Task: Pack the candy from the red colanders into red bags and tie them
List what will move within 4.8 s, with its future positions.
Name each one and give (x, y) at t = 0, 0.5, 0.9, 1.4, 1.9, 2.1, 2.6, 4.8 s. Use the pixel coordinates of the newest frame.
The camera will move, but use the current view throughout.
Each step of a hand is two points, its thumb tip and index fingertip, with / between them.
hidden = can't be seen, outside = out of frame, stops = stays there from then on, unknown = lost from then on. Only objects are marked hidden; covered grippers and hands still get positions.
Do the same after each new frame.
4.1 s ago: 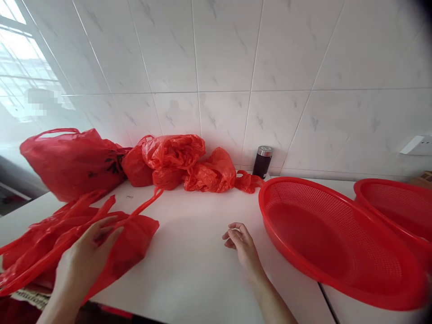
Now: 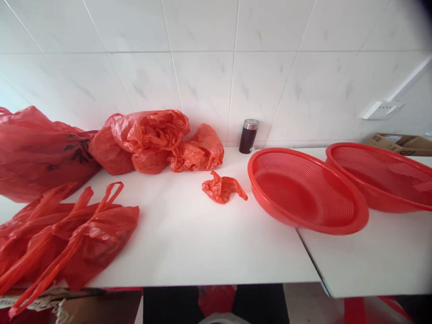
small red plastic bag: (221, 189) (221, 189) (221, 189) (221, 197) (187, 219) (189, 220) (192, 232) hidden
red plastic colander: (385, 177) (385, 177) (385, 177) (385, 177) (385, 177) (385, 177) (385, 177) (416, 166)

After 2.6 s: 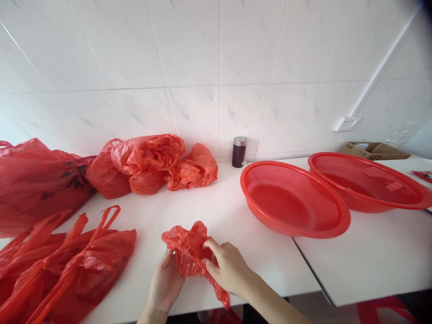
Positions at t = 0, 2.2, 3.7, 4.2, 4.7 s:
small red plastic bag: (192, 253) hidden hidden hidden (241, 290)
red plastic colander: (369, 182) (384, 168) (278, 201) (298, 202) (298, 202)
bunch of candy packets: hidden (368, 183) (274, 215) (292, 221) (277, 218)
right hand: (208, 260)/(204, 250) (368, 191)/(375, 192) (302, 240)/(295, 235) (262, 228)/(261, 220) (270, 227)/(262, 211)

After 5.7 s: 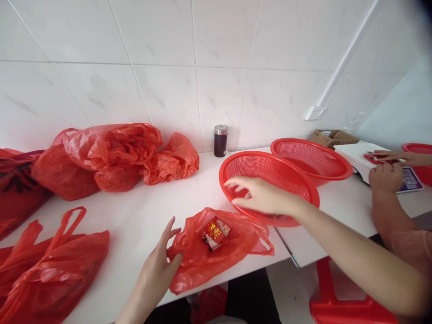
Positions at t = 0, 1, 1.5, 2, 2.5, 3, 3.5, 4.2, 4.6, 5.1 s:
small red plastic bag: (215, 249) (209, 261) (198, 265) (226, 266) (212, 234) (177, 249) (165, 226) (189, 239) (180, 237) (164, 247)
bunch of candy packets: (215, 233) (210, 239) (202, 247) hidden hidden hidden hidden hidden hidden hidden
left hand: (179, 249)/(174, 218) (180, 241)/(181, 245) (139, 261)/(142, 262) (83, 228)/(97, 221) (71, 216)/(58, 184) (190, 201)/(189, 205) (168, 180)/(175, 195) (166, 206)/(176, 195) (169, 216)/(178, 205) (145, 228)/(155, 224)
right hand: (233, 213)/(219, 194) (209, 232)/(206, 222) (272, 267)/(259, 255) (281, 193)/(271, 204) (260, 155)/(255, 168) (160, 174)/(152, 169) (187, 209)/(190, 206) (179, 199)/(173, 203) (191, 203)/(186, 207) (171, 231)/(165, 208)

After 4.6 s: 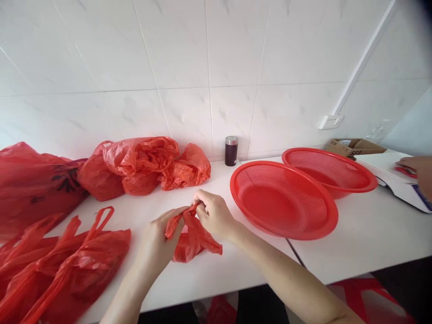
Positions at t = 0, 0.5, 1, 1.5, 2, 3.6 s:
small red plastic bag: (192, 237) (178, 244) (181, 246) (182, 250) (190, 252) (189, 244)
left hand: (183, 217)/(191, 208) (164, 226)/(170, 224) (171, 229)/(179, 237) (143, 261)/(155, 263) (173, 242)/(177, 256) (153, 249)/(151, 247)
right hand: (202, 207)/(198, 210) (185, 229)/(180, 209) (196, 204)/(192, 217) (203, 212)/(199, 219) (202, 227)/(197, 229) (212, 212)/(208, 216)

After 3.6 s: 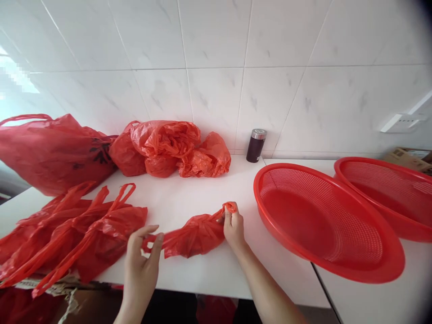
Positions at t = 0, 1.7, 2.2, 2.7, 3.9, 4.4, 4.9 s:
small red plastic bag: (199, 235) outside outside outside hidden hidden hidden
tied red candy bag: (111, 238) (111, 238) (111, 238) (111, 238) hidden hidden outside
left hand: (164, 234)/(163, 231) outside unknown
right hand: (227, 208)/(222, 212) (93, 311)/(62, 307) (94, 304)/(64, 308) (97, 303)/(64, 305) stops

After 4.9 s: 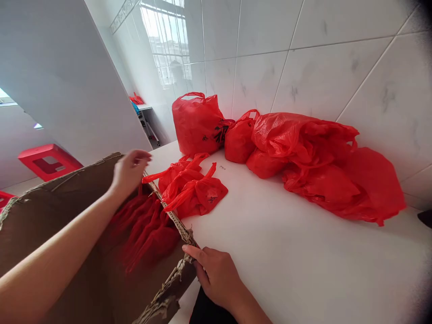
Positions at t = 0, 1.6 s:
tied red candy bag: (203, 195) (162, 252)
left hand: (151, 160)/(154, 158) (169, 239)/(167, 239)

